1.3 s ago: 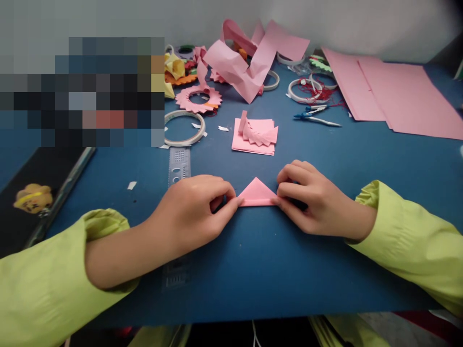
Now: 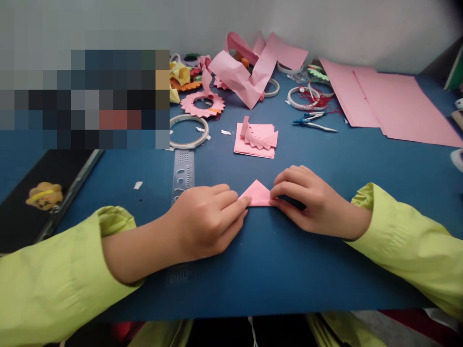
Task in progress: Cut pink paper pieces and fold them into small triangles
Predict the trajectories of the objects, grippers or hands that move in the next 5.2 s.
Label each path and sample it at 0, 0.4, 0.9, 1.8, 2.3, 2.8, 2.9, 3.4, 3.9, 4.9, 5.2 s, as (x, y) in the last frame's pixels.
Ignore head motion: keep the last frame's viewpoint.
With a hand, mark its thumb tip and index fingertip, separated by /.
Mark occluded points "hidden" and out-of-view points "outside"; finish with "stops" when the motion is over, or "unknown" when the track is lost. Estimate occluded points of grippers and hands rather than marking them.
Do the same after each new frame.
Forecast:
small folded pink paper: (258, 196) (256, 196) (257, 195) (257, 194) (257, 195) (257, 196) (257, 196) (257, 197) (267, 214) (267, 222) (267, 223)
left hand: (244, 209)/(248, 204) (245, 209)/(243, 208) (248, 211)/(254, 209) (247, 214)/(257, 208) (246, 216)/(256, 208) (234, 205)/(240, 212) (231, 204)/(233, 216) (229, 196)/(240, 197) (250, 228)/(259, 224) (254, 261)/(258, 242) (256, 268)/(259, 241)
right hand: (276, 200)/(274, 202) (272, 208)/(270, 204) (272, 207)/(269, 205) (272, 206)/(270, 205) (274, 211)/(270, 206) (278, 213)/(276, 215) (278, 210)/(283, 217) (280, 203)/(287, 210) (276, 207)/(270, 202) (282, 230)/(280, 227) (286, 227)/(283, 232)

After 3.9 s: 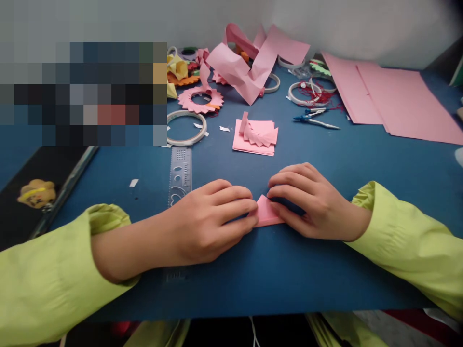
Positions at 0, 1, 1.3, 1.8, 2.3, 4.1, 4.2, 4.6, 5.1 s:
small folded pink paper: (265, 212) (266, 221) (266, 221) (265, 220) (262, 210) (261, 206) stops
left hand: (249, 226)/(258, 223) (252, 261)/(257, 241) (254, 268)/(257, 240) (248, 255)/(257, 236) (245, 190)/(235, 186) unknown
right hand: (275, 205)/(269, 201) (281, 229)/(279, 226) (285, 226)/(282, 230) (284, 221)/(280, 225) (277, 207)/(275, 208) (290, 233)/(288, 236) (289, 235)/(293, 240) (287, 222)/(272, 223) (276, 244)/(268, 226)

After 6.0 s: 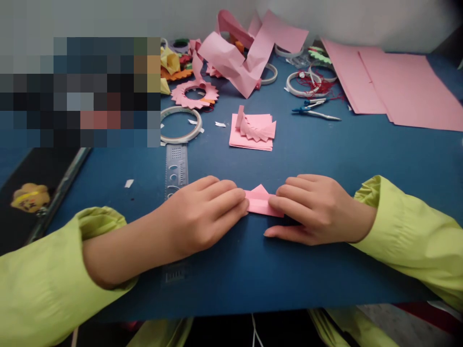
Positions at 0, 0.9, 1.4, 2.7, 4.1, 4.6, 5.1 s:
small folded pink paper: (260, 201) (257, 193) (253, 210) (266, 205) (258, 184) stops
left hand: (239, 214)/(247, 208) (265, 177)/(255, 200) (264, 190)/(262, 213) (258, 198)/(231, 217) (246, 189)/(242, 189) (249, 191)/(240, 192) (248, 193)/(233, 201)
right hand: (267, 235)/(276, 211) (288, 165)/(281, 194) (268, 196)/(274, 217) (263, 192)/(269, 199) (265, 185)/(280, 187) (262, 210)/(270, 200) (266, 192)/(271, 167)

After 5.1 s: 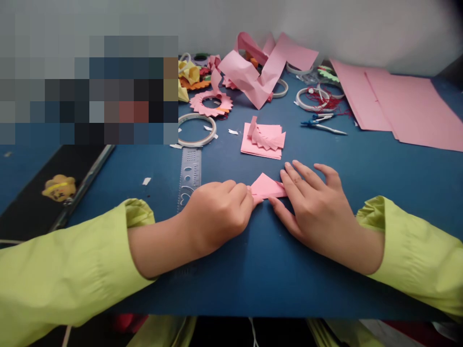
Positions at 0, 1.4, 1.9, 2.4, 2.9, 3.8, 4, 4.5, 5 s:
small folded pink paper: (265, 188) (267, 186) (268, 185) (265, 185) (264, 185) (264, 184) (263, 184) (264, 185) (265, 176)
left hand: (257, 198)/(242, 205) (256, 200)/(252, 202) (259, 198)/(255, 196) (253, 187)/(245, 191) (253, 201)/(256, 199) (250, 207)/(259, 196) (251, 205)/(259, 196) (249, 199)/(252, 192) (255, 173)/(250, 181)
right hand: (274, 198)/(279, 175) (289, 199)/(276, 197) (289, 202)/(276, 195) (285, 188)/(278, 187) (294, 196)/(272, 194) (289, 203)/(273, 195) (287, 201)/(272, 191) (288, 198)/(279, 193) (273, 170)/(273, 174)

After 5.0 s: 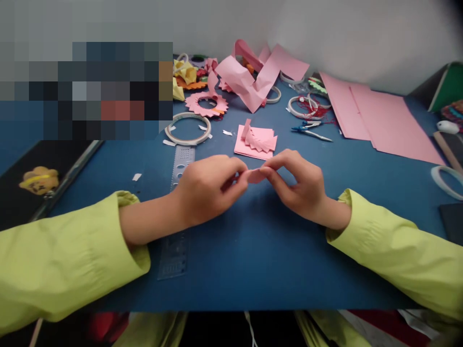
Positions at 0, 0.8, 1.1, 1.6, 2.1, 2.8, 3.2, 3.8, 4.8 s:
small folded pink paper: (255, 175) (250, 175) (252, 164) (250, 169) (258, 158) (255, 164) (256, 165) (253, 160) (252, 165)
left hand: (247, 172)/(242, 180) (244, 170)/(248, 182) (235, 170)/(248, 164) (235, 166)/(237, 181) (246, 166)/(248, 177) (244, 162)/(237, 183) (242, 161)/(233, 185) (246, 169)/(247, 186) (248, 156)/(238, 178)
right hand: (263, 170)/(263, 174) (250, 169)/(254, 172) (259, 155)/(262, 161) (248, 181)/(244, 163) (258, 163)/(255, 175) (250, 173)/(256, 190) (250, 176)/(258, 189) (253, 168)/(255, 178) (257, 180)/(249, 184)

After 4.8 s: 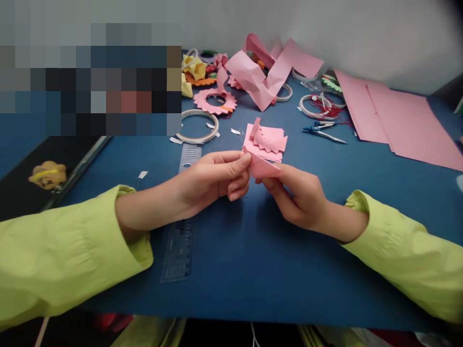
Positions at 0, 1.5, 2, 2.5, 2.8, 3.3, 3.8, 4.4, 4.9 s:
small folded pink paper: (263, 168) (253, 190) (264, 172) (264, 176) (260, 188) (261, 179) (259, 177) (255, 177) (256, 194)
left hand: (259, 158)/(247, 181) (260, 179)/(259, 190) (256, 181)/(264, 183) (252, 182)/(248, 201) (258, 188)/(252, 205) (263, 174)/(257, 182) (261, 170)/(255, 189) (261, 180)/(252, 204) (252, 188)/(253, 201)
right hand: (266, 183)/(257, 187) (254, 195)/(259, 188) (257, 181)/(269, 177) (254, 187)/(268, 185) (256, 195)/(266, 199) (263, 180)/(277, 197) (257, 189)/(270, 203) (261, 192)/(255, 207) (257, 200)/(274, 211)

